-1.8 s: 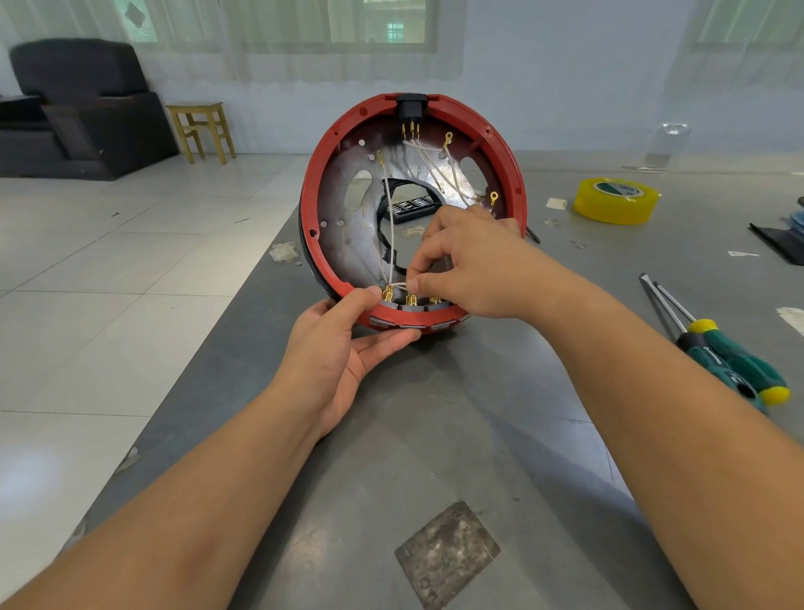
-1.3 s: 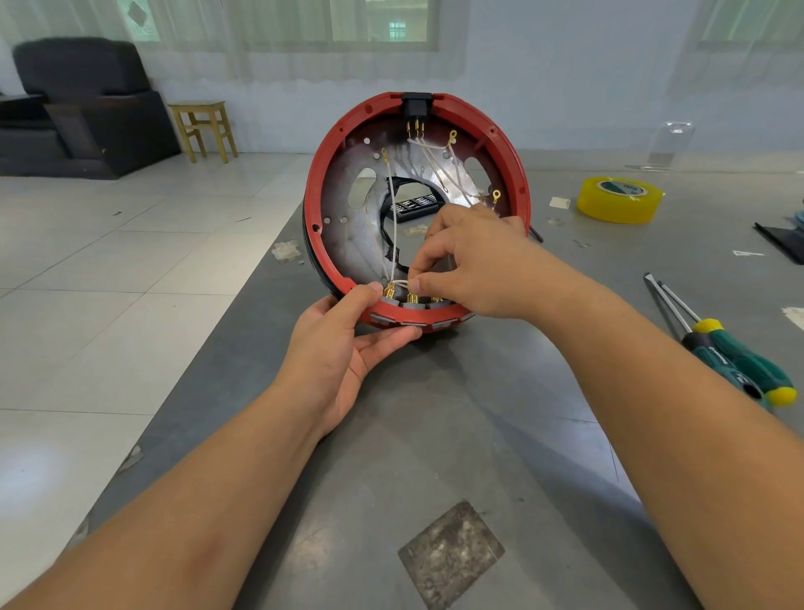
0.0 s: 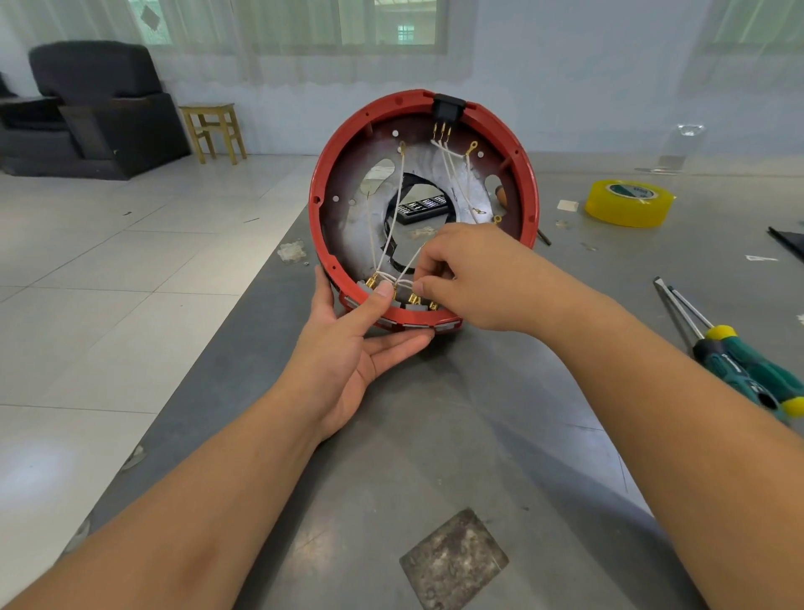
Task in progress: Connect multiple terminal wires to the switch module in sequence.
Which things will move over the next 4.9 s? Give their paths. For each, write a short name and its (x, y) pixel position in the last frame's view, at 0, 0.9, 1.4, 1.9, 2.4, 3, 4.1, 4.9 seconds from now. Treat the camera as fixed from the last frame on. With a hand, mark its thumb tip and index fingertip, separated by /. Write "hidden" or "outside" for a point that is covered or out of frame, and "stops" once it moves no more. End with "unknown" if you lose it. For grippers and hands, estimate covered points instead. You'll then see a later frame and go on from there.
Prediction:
red round appliance housing with switches and wires: (423, 209) (436, 211) (437, 212) (437, 216) (440, 216) (428, 212) stops
left hand: (396, 290)/(365, 249) (413, 311)/(352, 243) (414, 312)/(358, 242) (416, 310)/(353, 239) (418, 312)/(353, 245) (409, 298)/(339, 235) (398, 297)/(373, 256) (400, 299)/(370, 252)
right hand: (414, 280)/(421, 290) (420, 270)/(423, 278) (420, 271)/(422, 283) (418, 273)/(421, 282) (418, 279)/(419, 288) (429, 273)/(420, 275) stops

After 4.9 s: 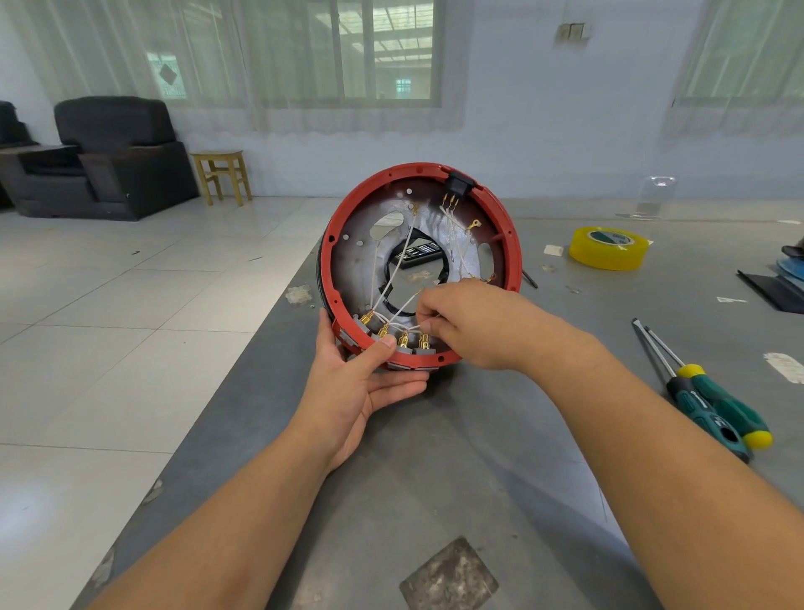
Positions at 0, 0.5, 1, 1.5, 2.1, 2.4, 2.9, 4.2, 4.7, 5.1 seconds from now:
red round appliance housing with switches and wires: (421, 267) (421, 265) (425, 267) (424, 269) (424, 269) (422, 268) (404, 263) (436, 284) (536, 362) (556, 369)
left hand: (399, 342)/(372, 301) (402, 343)/(373, 302) (399, 343)/(364, 296) (402, 344)/(368, 297) (401, 343)/(365, 297) (399, 342)/(365, 298) (393, 337)/(369, 306) (407, 336)/(334, 302) (469, 361)/(412, 407) (477, 318)/(471, 311)
right hand: (422, 317)/(429, 328) (423, 318)/(428, 330) (424, 321)/(430, 331) (426, 320)/(433, 331) (424, 326)/(434, 337) (430, 324)/(432, 334) (430, 319)/(428, 320) (484, 334)/(536, 291) (561, 347)/(561, 317) (544, 337)/(542, 348)

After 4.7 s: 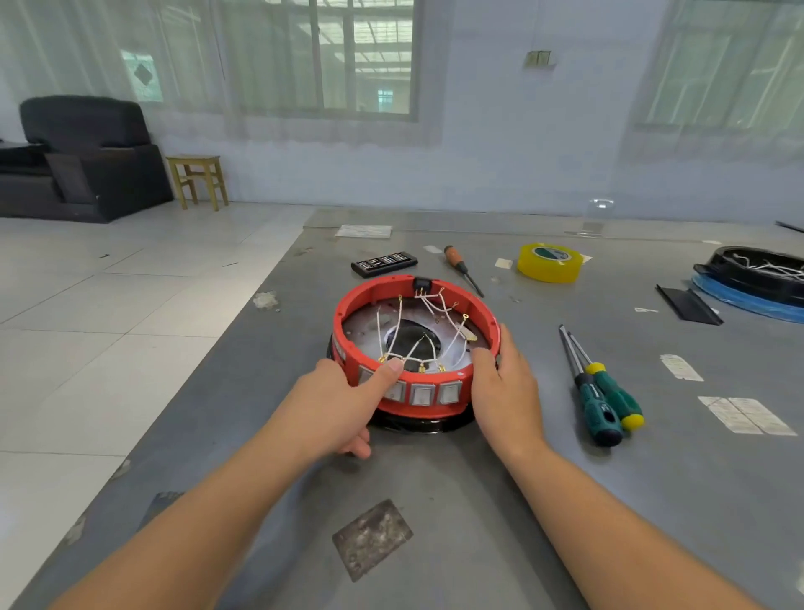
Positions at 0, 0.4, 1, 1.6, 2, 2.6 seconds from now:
red round appliance housing with switches and wires: (415, 350) (431, 355) (423, 354) stops
pair of green-handled screwdrivers: (599, 386) (599, 386) (599, 386) (588, 377) (520, 379) (477, 377)
left hand: (401, 357)/(357, 398) (412, 322)/(410, 316) (452, 335)/(453, 332) (430, 372)/(433, 352) (387, 392)/(390, 356) (354, 426)/(347, 355)
right hand: (481, 347)/(488, 322) (469, 338)/(469, 348) (473, 343)/(449, 340) (566, 381)/(586, 366) (511, 401)/(512, 380) (455, 389)/(455, 341)

